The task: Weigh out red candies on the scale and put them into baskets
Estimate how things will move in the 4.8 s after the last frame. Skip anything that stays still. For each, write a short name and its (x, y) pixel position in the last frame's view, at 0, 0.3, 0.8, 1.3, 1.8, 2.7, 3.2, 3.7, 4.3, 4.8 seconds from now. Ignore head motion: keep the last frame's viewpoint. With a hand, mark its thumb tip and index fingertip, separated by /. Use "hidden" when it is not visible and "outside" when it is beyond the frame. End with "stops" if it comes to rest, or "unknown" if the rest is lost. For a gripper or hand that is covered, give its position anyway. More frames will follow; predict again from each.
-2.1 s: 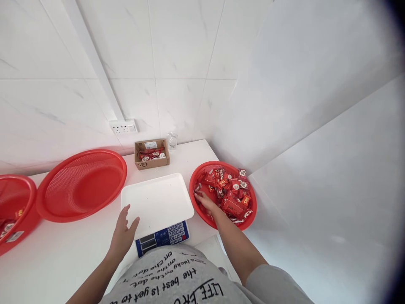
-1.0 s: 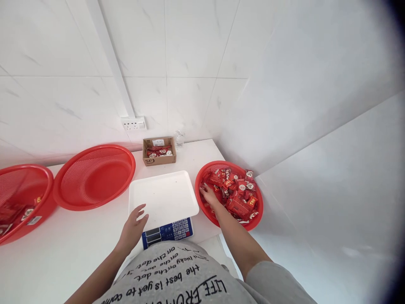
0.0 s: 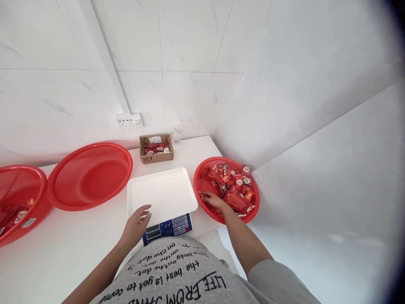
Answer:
dark red candy with white lettering: hidden hidden hidden (158, 198) (156, 197) (157, 194) (152, 193) (150, 196) stops
small dark red candy: hidden hidden hidden (173, 196) (160, 194) stops
small red candy: hidden hidden hidden hidden (183, 189) (174, 201) (174, 201) (175, 200) hidden hidden
small orange-red candy: hidden hidden hidden hidden hidden hidden hidden (210, 203) (172, 197) (171, 199)
left hand: (150, 213)/(151, 207) (150, 213)/(152, 208) (154, 214)/(155, 209) (147, 217)/(150, 208) (162, 212)/(163, 196) (167, 214)/(169, 202) (163, 211)/(166, 197) (173, 214)/(177, 202) (164, 214)/(168, 200) (173, 213)/(174, 202)

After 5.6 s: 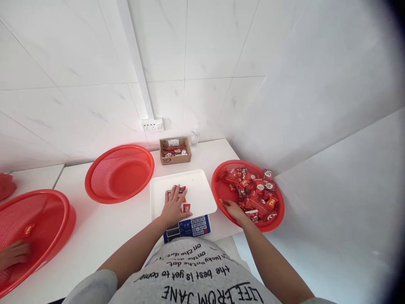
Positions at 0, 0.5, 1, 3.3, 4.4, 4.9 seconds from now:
dark red candy with white lettering: (168, 194) hidden hidden (127, 170) stops
small dark red candy: (182, 190) (109, 180) stops
red candy with yellow lettering: hidden (179, 198) (172, 204) hidden hidden hidden
left hand: (190, 214)/(186, 190) (182, 200)/(178, 185) (175, 207)/(174, 193) (122, 195)/(121, 189) (167, 210)/(165, 200) (169, 209)/(168, 199)
right hand: (223, 204)/(221, 201) (222, 203)/(221, 202) (223, 204)/(222, 202) (222, 205)/(219, 204) (234, 196)/(242, 189) (233, 217)/(237, 199)

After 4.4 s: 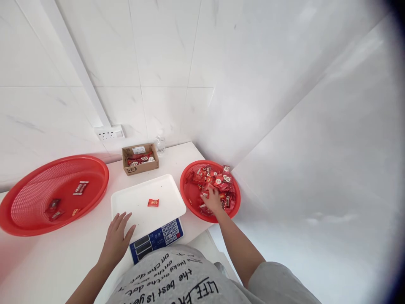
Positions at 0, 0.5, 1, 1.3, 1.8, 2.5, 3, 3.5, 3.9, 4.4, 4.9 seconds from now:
red candy with white dots: hidden hidden hidden hidden (160, 193) (155, 196) (165, 192) (159, 201) (150, 209) (139, 199) (141, 198)
handful of red candies: hidden hidden hidden (214, 189) (159, 208) (166, 208) (165, 206) (167, 201) (163, 209) (189, 202) (185, 208)
left hand: (133, 226)/(131, 215) (135, 224)/(134, 213) (137, 227)/(137, 217) (146, 223)/(147, 214) (149, 207)/(154, 204) (137, 211)/(133, 206) (146, 221)/(147, 209) (151, 218)/(150, 209) (147, 203)/(149, 203) (150, 216)/(145, 201) (157, 217)/(157, 206)
right hand: (201, 196)/(208, 188) (203, 216)/(205, 198) (213, 197)/(213, 192) (209, 186)/(212, 182) (155, 200)/(159, 197) (160, 206)/(164, 197) (159, 199)/(165, 189) (163, 192)/(166, 190) (157, 203)/(159, 199) (186, 196)/(186, 193) (182, 202)/(182, 195)

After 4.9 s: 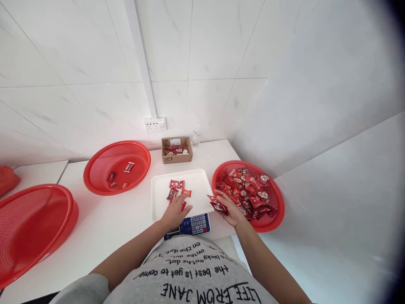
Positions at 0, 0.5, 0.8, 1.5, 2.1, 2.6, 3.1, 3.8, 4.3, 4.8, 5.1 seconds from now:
red plastic basket: (117, 167) (117, 167) (117, 167) (117, 167) (117, 167) (108, 177) (84, 249) (10, 259) stops
red plastic basket: (31, 233) (31, 233) (31, 233) (31, 233) (31, 233) (31, 233) (31, 233) (80, 178) (118, 168) (127, 167) (127, 167)
red candy with yellow lettering: (183, 205) (183, 205) (183, 205) (183, 205) (183, 205) (183, 205) (183, 205) (183, 205) (183, 205) (183, 205) (170, 201)
red candy with white dots: (177, 184) (177, 184) (177, 184) (181, 183) (187, 190) (184, 187) stops
red candy with white label: hidden (195, 210) (186, 204) (186, 204) (185, 203) (182, 203) stops
handful of red candies: (218, 204) (201, 205) (208, 205) (226, 202) (227, 200) (228, 201) (228, 201) (229, 202) (227, 201) (236, 197) hidden
left hand: (190, 206)/(190, 195) (194, 205)/(193, 200) (187, 201)/(186, 195) (191, 195)/(184, 183) (189, 199)/(188, 186) (93, 195)/(68, 193) (55, 230)/(57, 222) (94, 198)/(99, 191) (126, 194)/(137, 183) (168, 201)/(168, 190) (176, 206)/(177, 192)
right hand: (216, 197)/(216, 191) (202, 197)/(197, 195) (207, 197)/(206, 195) (226, 194)/(225, 193) (229, 195)/(225, 193) (228, 195)/(225, 193) (228, 195)/(225, 193) (226, 195)/(224, 193) (225, 194)/(224, 193) (228, 195)/(237, 189) (214, 199)/(218, 191)

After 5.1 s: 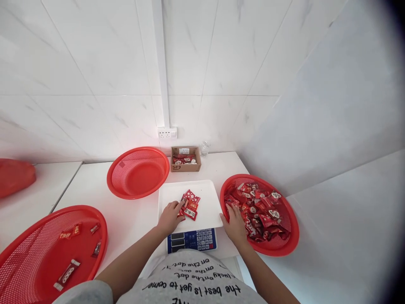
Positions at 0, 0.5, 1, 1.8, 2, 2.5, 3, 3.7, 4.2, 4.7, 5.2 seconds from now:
red candy with yellow lettering: (181, 211) (170, 202) (143, 187) stops
small dark red candy: (181, 202) (181, 202) (183, 199) (174, 202) (169, 199) (156, 187) (144, 174) stops
red candy with white dots: (191, 197) (191, 197) (191, 197) (191, 197) (191, 197) (191, 197) (191, 197) (191, 197) (194, 198) (194, 204) (197, 217)
red candy with white label: (190, 214) (190, 214) (190, 214) (190, 214) (190, 214) (190, 214) (193, 215) (157, 177) stops
left hand: (183, 216)/(185, 202) (172, 199)/(172, 195) (183, 199)/(184, 193) (174, 196)/(175, 198) (169, 192)/(168, 195) (154, 179)/(154, 177) (193, 220)/(195, 215) (155, 175)/(160, 178) (195, 211)/(198, 198) (194, 206)/(195, 206) (197, 204)/(196, 210)

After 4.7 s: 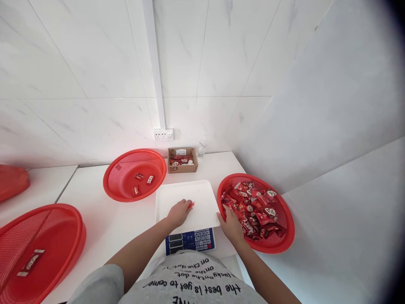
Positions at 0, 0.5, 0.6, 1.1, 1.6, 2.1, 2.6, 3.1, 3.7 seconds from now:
small orange-red candy: (190, 206) (187, 205) (183, 205) hidden hidden hidden (188, 211) (171, 198) hidden
red candy with white dots: (191, 205) (194, 218) (195, 215) (197, 214) (199, 213) (199, 212) (201, 215) (177, 201) (144, 172)
left hand: (191, 207)/(193, 207) (194, 205)/(193, 211) (191, 205)/(190, 208) (200, 214)/(199, 219) (202, 214)/(200, 221) (201, 212)/(198, 219) (188, 200)/(197, 205) (179, 198)/(181, 194) (167, 201)/(170, 198)
right hand: (220, 213)/(223, 205) (197, 209)/(200, 217) (200, 207)/(203, 215) (203, 208)/(203, 217) (202, 209)/(204, 218) (203, 208)/(201, 218) (204, 211)/(205, 218) (206, 213)/(207, 219) (227, 213)/(226, 209)

